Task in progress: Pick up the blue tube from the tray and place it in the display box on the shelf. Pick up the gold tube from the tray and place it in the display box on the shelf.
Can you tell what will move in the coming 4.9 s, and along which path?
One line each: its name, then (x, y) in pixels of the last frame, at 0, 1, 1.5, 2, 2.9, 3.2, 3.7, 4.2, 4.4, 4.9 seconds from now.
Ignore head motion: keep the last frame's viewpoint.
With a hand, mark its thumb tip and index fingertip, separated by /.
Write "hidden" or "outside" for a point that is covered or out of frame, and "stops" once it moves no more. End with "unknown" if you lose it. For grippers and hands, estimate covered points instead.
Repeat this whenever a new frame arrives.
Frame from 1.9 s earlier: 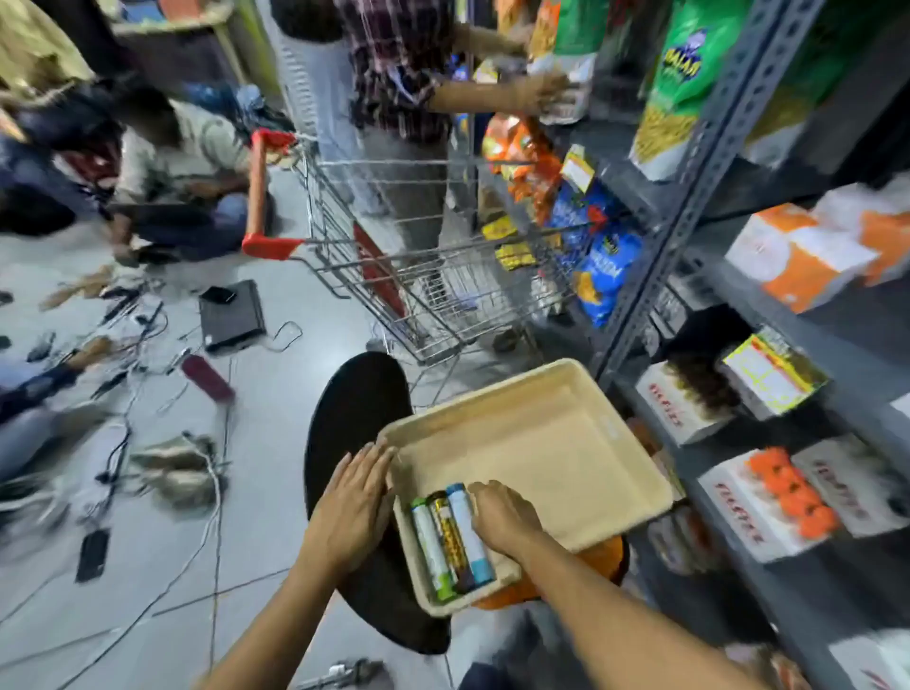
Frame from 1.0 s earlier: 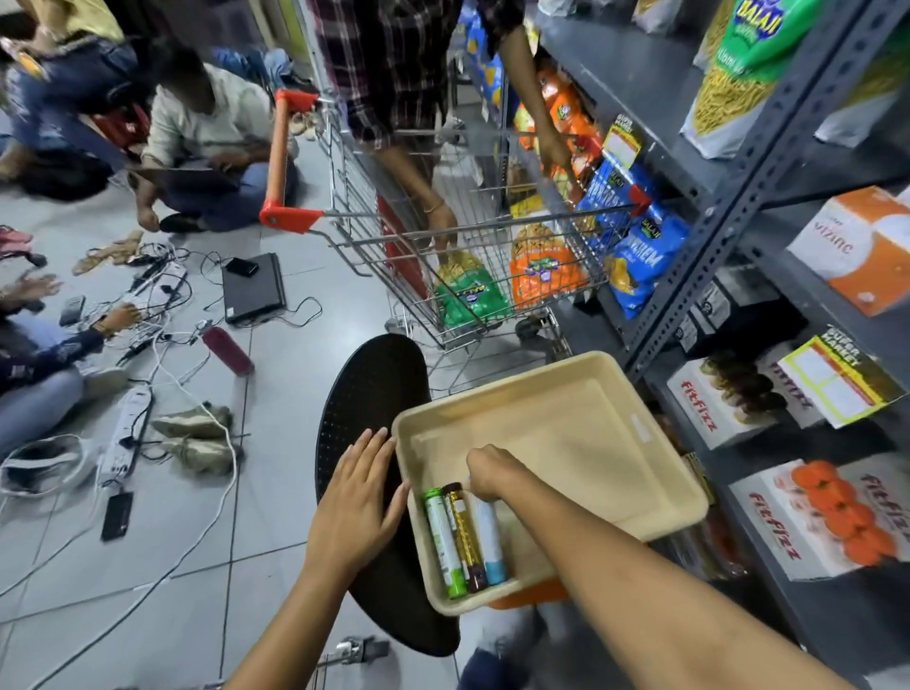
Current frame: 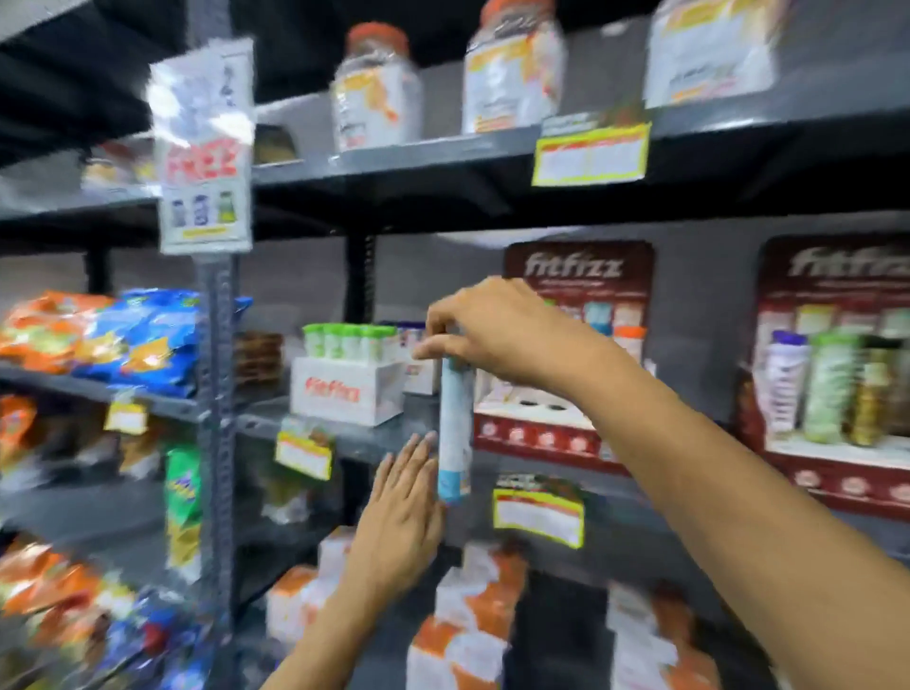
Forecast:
blue tube: (455, 427) outside outside stops
left hand: (442, 498)/(440, 451) (790, 497)/(728, 458) (793, 498)/(735, 458) (794, 497)/(737, 459) outside/(316, 653) outside outside outside outside outside
right hand: (407, 349)/(432, 343) (885, 288)/outside (883, 324)/outside outside outside/(328, 681) outside outside outside outside outside

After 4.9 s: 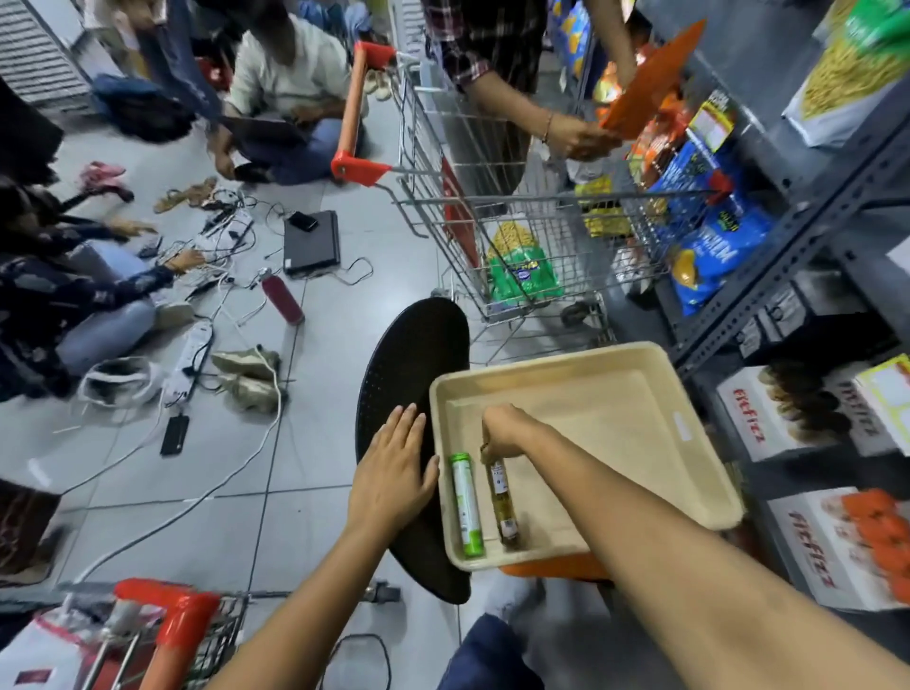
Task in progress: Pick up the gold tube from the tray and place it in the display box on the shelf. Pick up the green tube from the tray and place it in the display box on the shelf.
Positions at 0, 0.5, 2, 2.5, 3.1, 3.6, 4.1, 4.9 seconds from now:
gold tube: (500, 498) (806, 290) hidden hidden hidden hidden hidden hidden
left hand: (438, 452)/(419, 412) (488, 424)/(497, 375) unknown
right hand: (479, 461)/(492, 449) (803, 260)/(784, 208) unknown

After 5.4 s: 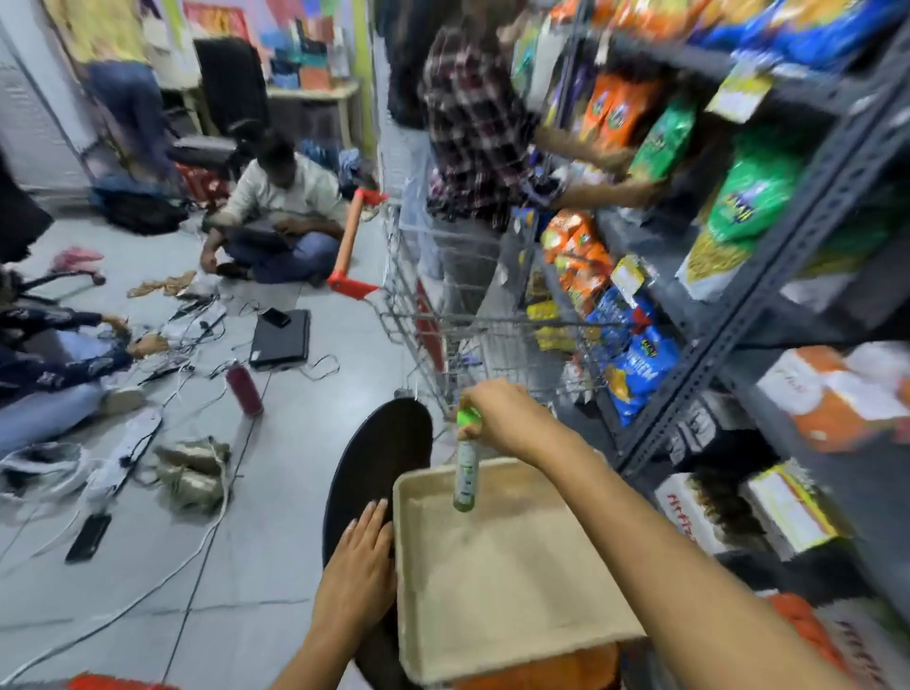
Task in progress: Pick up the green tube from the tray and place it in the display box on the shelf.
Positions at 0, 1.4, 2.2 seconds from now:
left hand: (392, 564)/(388, 540) outside outside

